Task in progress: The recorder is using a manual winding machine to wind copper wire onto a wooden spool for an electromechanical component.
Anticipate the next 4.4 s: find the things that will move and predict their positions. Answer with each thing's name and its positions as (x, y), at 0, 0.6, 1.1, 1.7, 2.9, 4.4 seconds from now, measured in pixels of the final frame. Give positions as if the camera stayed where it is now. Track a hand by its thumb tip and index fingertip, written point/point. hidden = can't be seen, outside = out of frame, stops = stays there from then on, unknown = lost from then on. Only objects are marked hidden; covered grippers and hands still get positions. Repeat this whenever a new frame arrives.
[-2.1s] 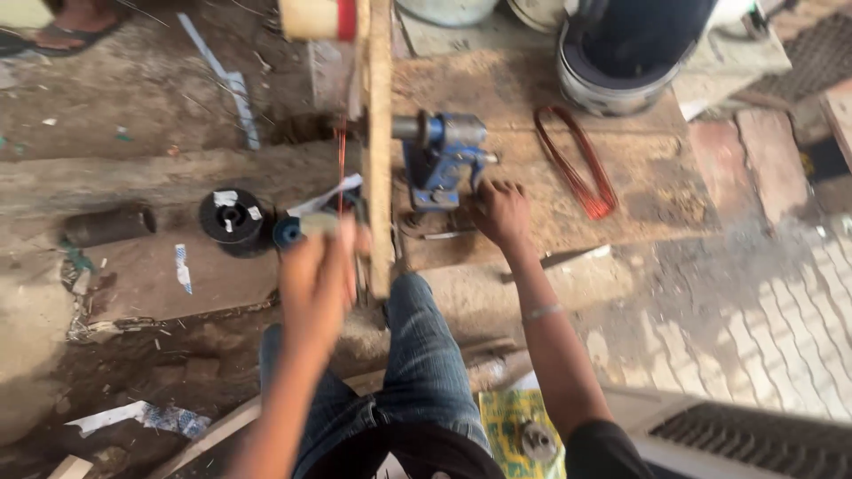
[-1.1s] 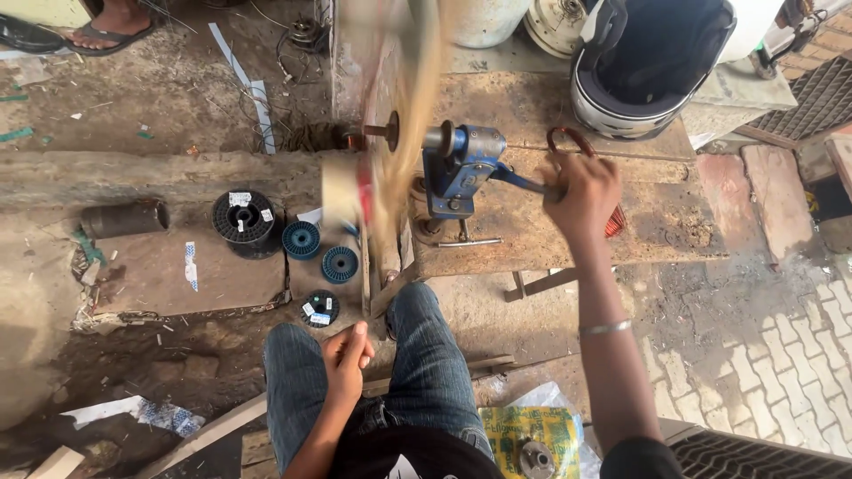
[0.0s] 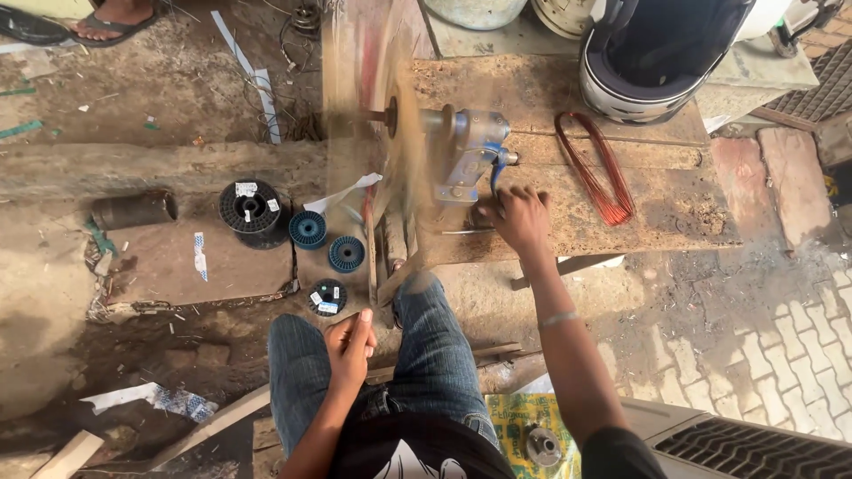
blue crank with black handle: (494, 197) (552, 125) (504, 159) (546, 188) (521, 207) (547, 171)
copper wire coil: (369, 113) (390, 132) (370, 116) (363, 112) (362, 112) (369, 106)
right hand: (483, 207)/(498, 198) (549, 96)/(563, 98) (488, 162)/(498, 133) (547, 173)/(550, 172) (525, 207)/(532, 212) (565, 152)/(559, 155)

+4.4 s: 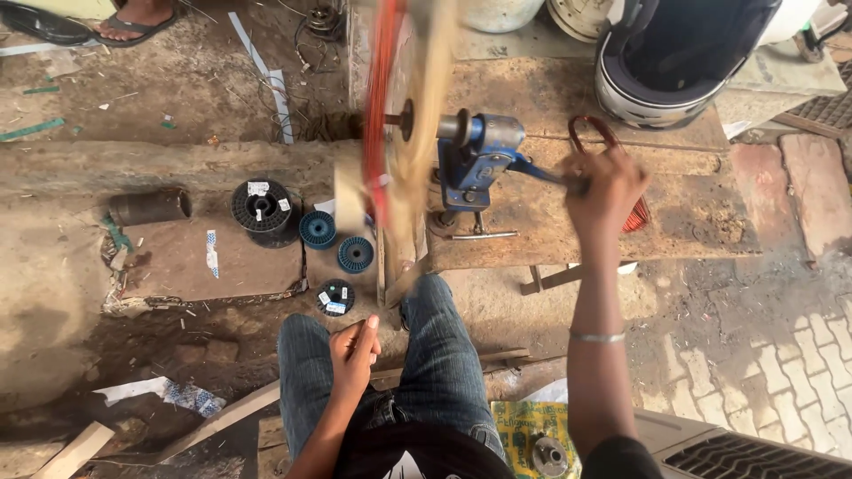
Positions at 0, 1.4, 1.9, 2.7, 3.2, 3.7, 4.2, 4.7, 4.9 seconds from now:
blue crank with black handle: (556, 180) (560, 152) (513, 151) (560, 152) (515, 152) (527, 217) (547, 114) (503, 190) (513, 216)
copper wire coil: (377, 113) (390, 129) (366, 122) (387, 131) (371, 117) (373, 103) (381, 142) (375, 117) (367, 123)
right hand: (575, 161)/(569, 164) (579, 120)/(577, 128) (515, 144)/(511, 113) (570, 122)/(574, 122) (507, 150)/(511, 119) (532, 214)/(537, 215) (559, 77)/(554, 74) (494, 193)/(502, 189) (506, 226)/(521, 225)

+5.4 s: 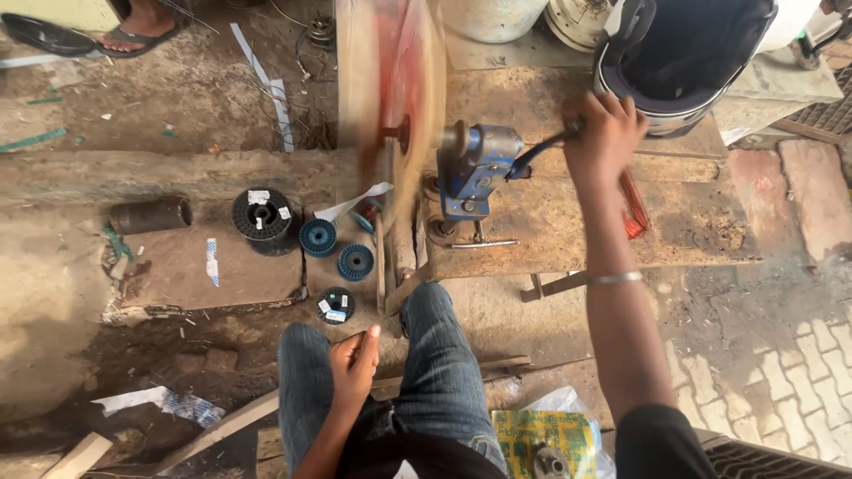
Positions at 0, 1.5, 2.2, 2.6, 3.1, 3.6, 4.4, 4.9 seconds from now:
blue crank with black handle: (556, 138) (535, 120) (502, 195) (504, 200) (507, 204) (508, 206) (554, 193) (544, 120)
wooden winding frame with spools: (413, 130) (415, 135) (445, 147) (442, 150) (416, 157) (427, 115) (425, 126) (414, 129)
copper wire coil: (393, 87) (385, 127) (387, 145) (383, 148) (372, 155) (380, 106) (391, 126) (386, 119)
left hand: (374, 330)/(372, 363) (369, 331)/(366, 366) (371, 275)/(373, 311) (376, 281)/(401, 306) (373, 275)/(375, 320) (378, 296)/(391, 327) (379, 321)/(383, 350) (376, 324)/(381, 351)
right hand: (562, 110)/(574, 107) (527, 118)/(548, 74) (489, 200)/(508, 201) (498, 200)/(505, 213) (497, 207)/(507, 223) (499, 211)/(513, 232) (580, 158)/(578, 194) (576, 67)/(561, 92)

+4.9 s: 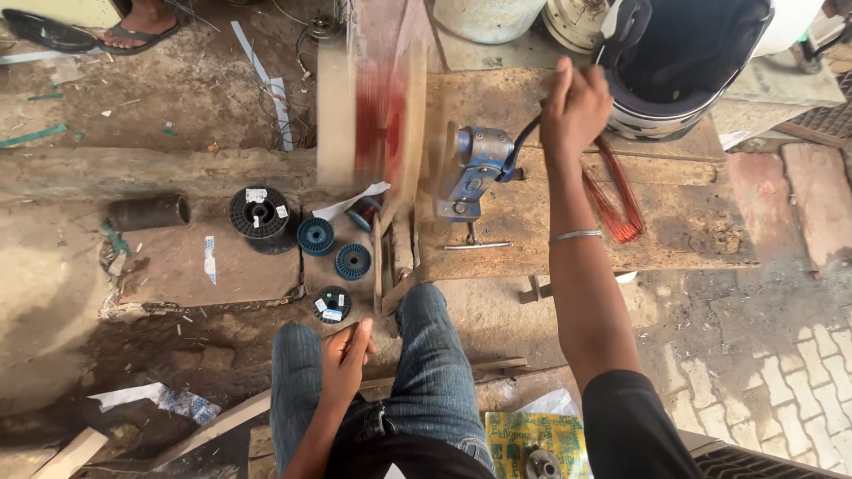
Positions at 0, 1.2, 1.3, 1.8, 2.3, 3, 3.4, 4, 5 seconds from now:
blue crank with black handle: (535, 122) hidden hidden (504, 213) stops
wooden winding frame with spools: (406, 130) (425, 113) (426, 107) (415, 126) (379, 171) (376, 179) (375, 182) (395, 142) (418, 109)
copper wire coil: (377, 120) (367, 102) (367, 103) (367, 107) (366, 112) (357, 126) (351, 134) (344, 141) (361, 74)
left hand: (365, 325)/(371, 352) (349, 163)/(337, 104) (372, 131)/(392, 71) (392, 116)/(378, 106) (338, 93)/(358, 81) (338, 92)/(349, 101) (351, 96)/(355, 78) (386, 167)/(396, 213) (366, 95)/(368, 100)
right hand: (567, 69)/(553, 94) (482, 143)/(482, 115) (466, 117)/(467, 101) (386, 99)/(424, 50) (387, 83)/(384, 61) (369, 80)/(383, 70) (361, 99)/(375, 91) (546, 352)/(510, 363) (484, 116)/(471, 111)

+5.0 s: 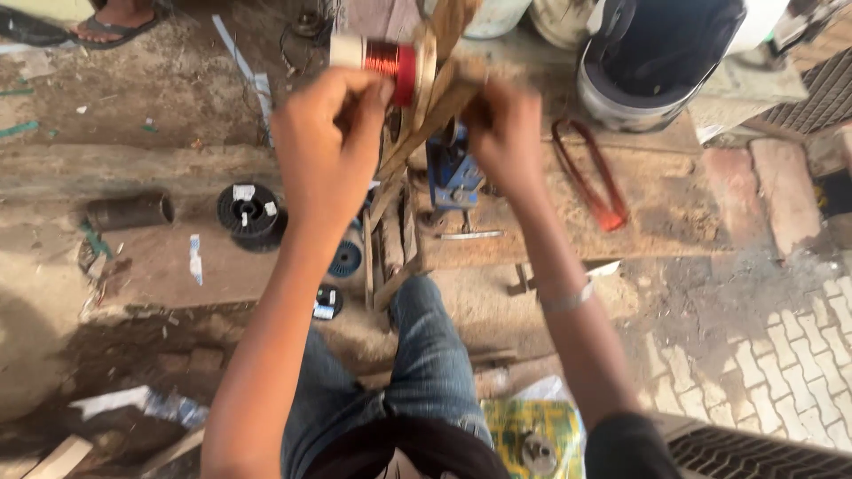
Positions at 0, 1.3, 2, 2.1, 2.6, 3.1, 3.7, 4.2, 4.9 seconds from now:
wooden winding frame with spools: (423, 100) (411, 115) stops
copper wire coil: (381, 60) (293, 133) (390, 305) (392, 302) (282, 286) (276, 267) (389, 295) (305, 261) (298, 312)
left hand: (385, 81)/(385, 86) (241, 9)/(266, 64) (377, 263)/(373, 259) (382, 272)/(380, 267) (373, 268)/(375, 256) (373, 265)/(375, 253) (375, 258)/(398, 242) (391, 257)/(404, 252) (396, 265)/(403, 271)
right hand: (485, 108)/(473, 102) (331, 190)/(316, 187) (400, 260)/(397, 257) (381, 274)/(393, 263) (507, 183)/(493, 184) (401, 253)/(395, 248) (427, 232)/(416, 220) (436, 239)/(428, 248) (438, 263)/(428, 297)

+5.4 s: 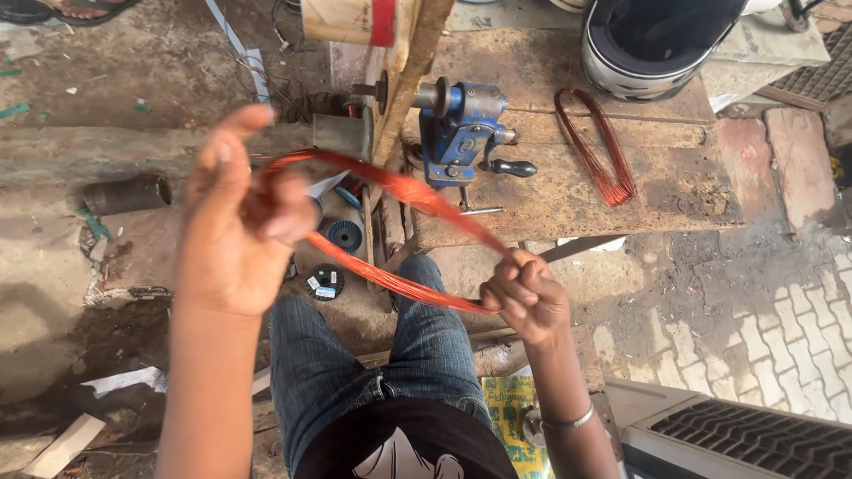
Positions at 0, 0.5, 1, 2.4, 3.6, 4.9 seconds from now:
blue crank with black handle: (510, 166) (510, 166) (485, 178) (520, 72) (531, 123) (535, 148)
wooden winding frame with spools: (399, 71) (399, 71) (392, 122) (390, 97) (377, 95) (383, 93)
copper wire coil: (386, 233) (588, 147) stops
copper wire coil: hidden hidden (355, 160) (363, 73) (361, 86) (365, 83)
left hand: (226, 145)/(268, 144) (331, 113)/(264, 52) (359, 269)/(373, 293) (357, 303)/(369, 325) stops
right hand: (526, 282)/(516, 269) (589, 217)/(598, 211) (480, 190)/(493, 185) (526, 70)/(551, 6) (558, 98)/(555, 100) (545, 132)/(558, 124)

